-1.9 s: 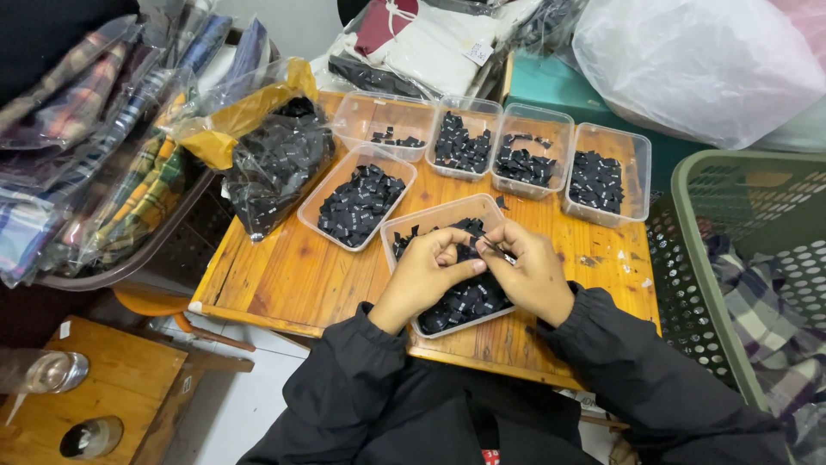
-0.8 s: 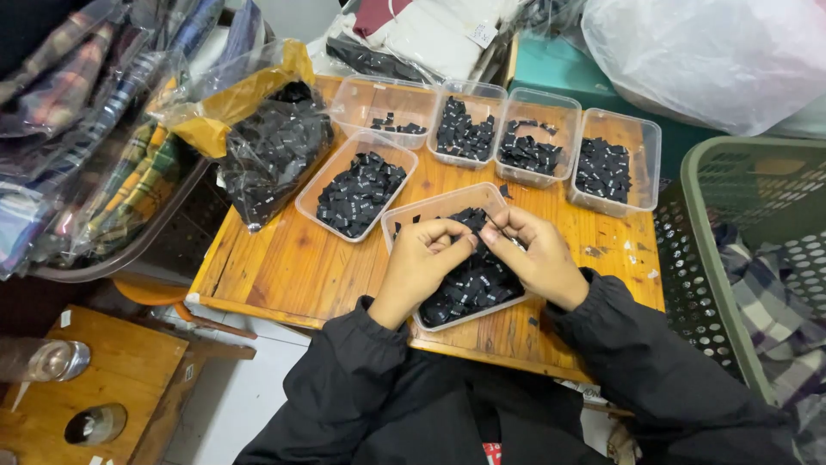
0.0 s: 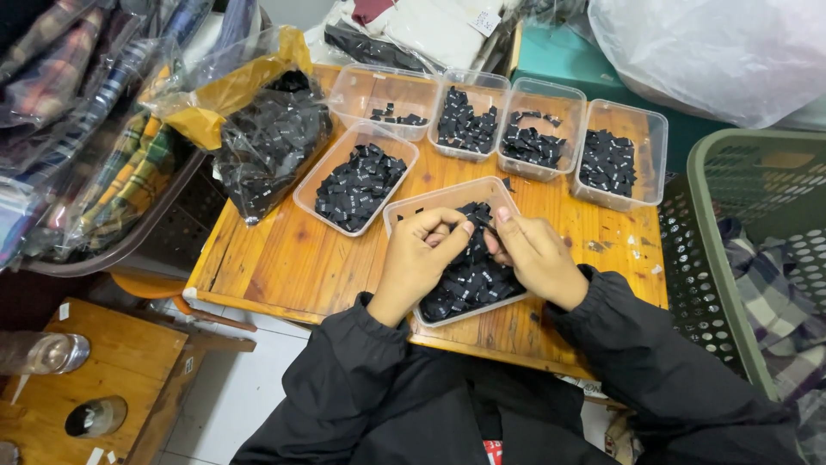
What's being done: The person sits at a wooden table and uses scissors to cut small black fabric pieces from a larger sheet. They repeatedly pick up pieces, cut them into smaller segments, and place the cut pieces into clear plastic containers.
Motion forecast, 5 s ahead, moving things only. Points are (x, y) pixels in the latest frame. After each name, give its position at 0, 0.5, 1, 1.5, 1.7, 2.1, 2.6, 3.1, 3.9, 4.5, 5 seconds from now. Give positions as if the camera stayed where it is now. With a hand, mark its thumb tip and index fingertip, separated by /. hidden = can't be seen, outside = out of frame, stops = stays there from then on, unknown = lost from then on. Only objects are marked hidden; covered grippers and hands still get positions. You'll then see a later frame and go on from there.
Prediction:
small black thread snips: (497, 236) (490, 235) (491, 235) (488, 236) (487, 236) (490, 236) (488, 235) (489, 237) (491, 236) (515, 223) (516, 218)
left hand: (468, 227)/(470, 232) (477, 238)/(476, 239) (475, 239)/(474, 240) (473, 234)/(472, 239) (473, 235)/(472, 240) (471, 236)/(471, 241) stops
right hand: (498, 204)/(494, 258) (492, 209)/(495, 259) (497, 210)/(498, 263) (493, 212)/(498, 264) (491, 213)/(499, 263) (490, 214)/(502, 264) (493, 213)/(501, 263) (492, 213)/(500, 263) (494, 213)/(503, 263) (488, 221)/(482, 222) (495, 211)/(488, 219)

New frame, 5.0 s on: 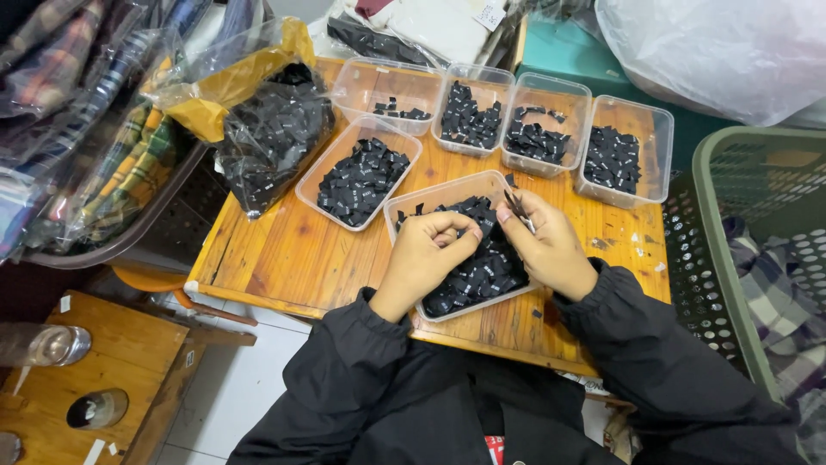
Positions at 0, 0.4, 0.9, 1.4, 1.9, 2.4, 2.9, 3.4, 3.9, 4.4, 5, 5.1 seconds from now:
small black thread snips: (520, 212) (522, 209) (516, 220) (519, 223) (517, 223) (521, 217) (518, 213) (500, 231) (497, 231) stops
left hand: (477, 236)/(481, 233) (475, 235)/(477, 235) (487, 234)/(487, 236) (485, 222)/(485, 211) (479, 218)/(481, 209) (480, 234)/(480, 233) (478, 232)/(481, 226) (471, 224)/(471, 220) (473, 225)/(474, 220) stops
right hand: (499, 205)/(492, 213) (503, 200)/(495, 209) (489, 220)/(487, 220) (484, 231)/(485, 225) (490, 231)/(488, 230) (490, 222)/(487, 219) (495, 210)/(486, 212) (499, 212)/(488, 244) (497, 210)/(495, 252) stops

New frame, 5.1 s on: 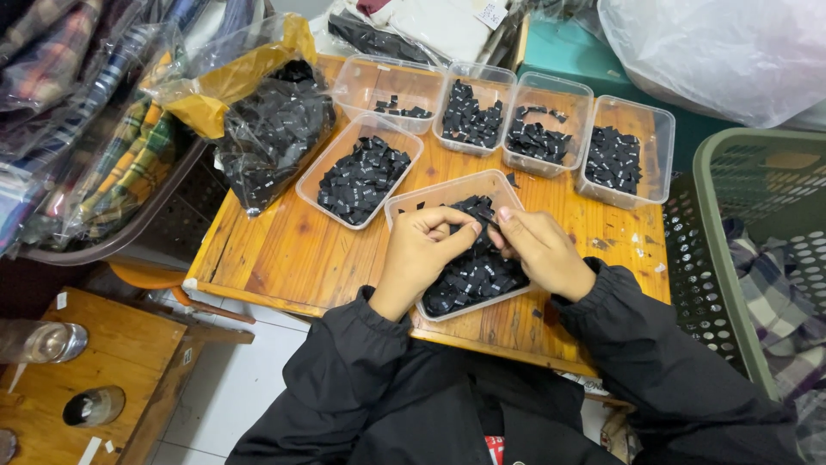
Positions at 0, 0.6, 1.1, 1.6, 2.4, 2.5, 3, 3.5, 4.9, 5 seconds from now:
small black thread snips: (494, 226) (495, 230) (496, 230) (506, 201) (512, 217) (512, 214) (438, 131) (414, 123) (493, 231) (489, 238)
small black fabric size label: (481, 223) (484, 226) (484, 226) (487, 222) (492, 227) (491, 226) (414, 147) hidden hidden hidden
small black fabric size label: hidden hidden hidden hidden hidden hidden (418, 238) (413, 245) (456, 233) (454, 230)
left hand: (474, 230)/(477, 222) (476, 231)/(477, 224) (477, 231)/(478, 223) (478, 230)/(481, 222) (442, 220)/(465, 186) (450, 230)/(470, 194) (420, 232)/(431, 188) (365, 202)/(437, 196) (452, 237)/(450, 228) (447, 234)/(447, 228)
right hand: (498, 209)/(497, 251) (495, 210)/(503, 252) (496, 210)/(499, 251) (510, 204)/(488, 215) (490, 229)/(487, 225) (488, 227)/(489, 225) (417, 146)/(410, 132) (396, 134)/(393, 127) (488, 207)/(466, 236) (483, 217)/(468, 249)

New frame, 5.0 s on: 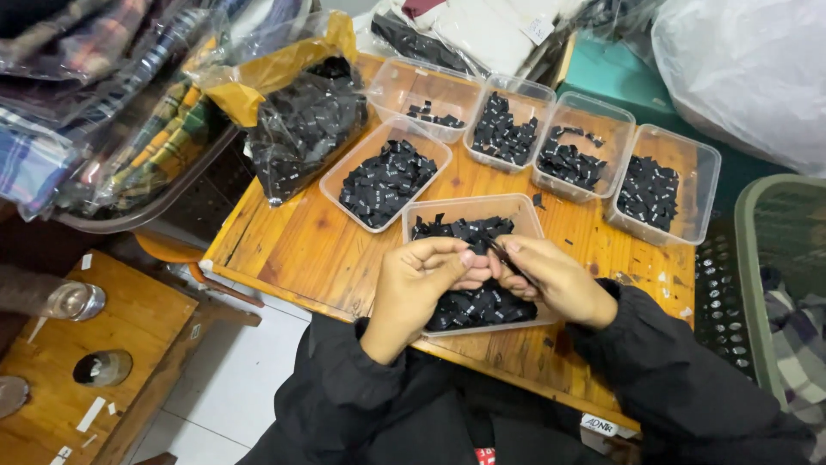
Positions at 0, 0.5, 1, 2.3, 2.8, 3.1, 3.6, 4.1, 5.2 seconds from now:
small black thread snips: (512, 262) (499, 259) (524, 248) (511, 269) (500, 261) (494, 256) (493, 257) (494, 257) (526, 241)
left hand: (470, 255)/(471, 247) (477, 253)/(478, 243) (481, 257)/(480, 248) (486, 250)/(487, 244) (484, 250)/(483, 242) (484, 250)/(483, 242) (482, 251)/(480, 243) (480, 252)/(479, 244) (478, 262)/(487, 256)
right hand: (509, 241)/(489, 271) (501, 243)/(484, 274) (487, 263)/(485, 254) (505, 242)/(483, 275) (498, 244)/(494, 278) (498, 243)/(496, 280) (497, 243)/(500, 280) (497, 244)/(501, 283) (489, 256)/(489, 245)

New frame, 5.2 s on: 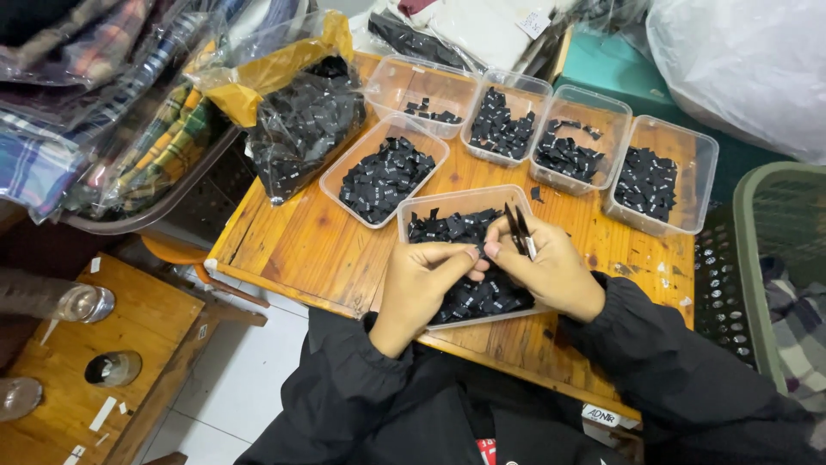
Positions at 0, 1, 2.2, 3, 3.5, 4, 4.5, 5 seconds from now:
small black thread snips: (521, 232) (630, 147) (587, 152) (632, 115) (576, 135) (586, 130) (586, 125) (595, 125)
small black fabric size label: (483, 251) (602, 136) hidden hidden hidden hidden hidden hidden
left hand: (474, 254)/(483, 247) (474, 265)/(473, 263) (483, 262)/(488, 255) (486, 270)/(485, 269) (496, 260)/(491, 261) (490, 258)/(488, 259) (487, 266)/(486, 263) (485, 269)/(484, 269)
right hand: (485, 249)/(485, 238) (609, 140)/(616, 137) (585, 163)/(582, 153) (603, 120)/(610, 130) (579, 139)/(573, 129) (579, 130)/(578, 130) (587, 131)/(582, 134) (593, 128)/(589, 129)

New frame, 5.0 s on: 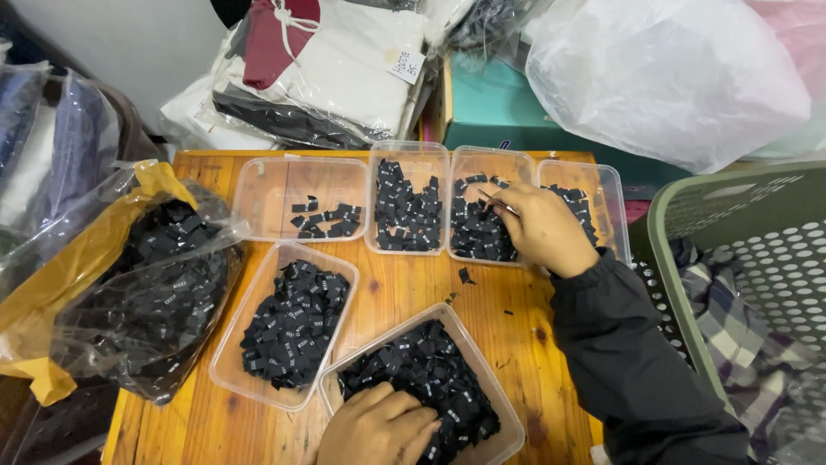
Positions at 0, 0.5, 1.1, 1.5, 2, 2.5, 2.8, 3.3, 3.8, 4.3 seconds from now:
small black thread snips: (499, 203) (511, 201) (520, 195) (521, 195) (523, 191) (525, 193) (521, 189) (503, 186) (523, 197) (488, 215)
right hand: (498, 209)/(494, 205) (506, 206)/(492, 193) (507, 202)/(504, 201) (508, 203)/(506, 206) (506, 199)/(526, 221) (509, 204)/(518, 220) (503, 190)/(510, 188) (487, 189)/(487, 195) (510, 212)/(513, 215) (501, 214)/(490, 219)

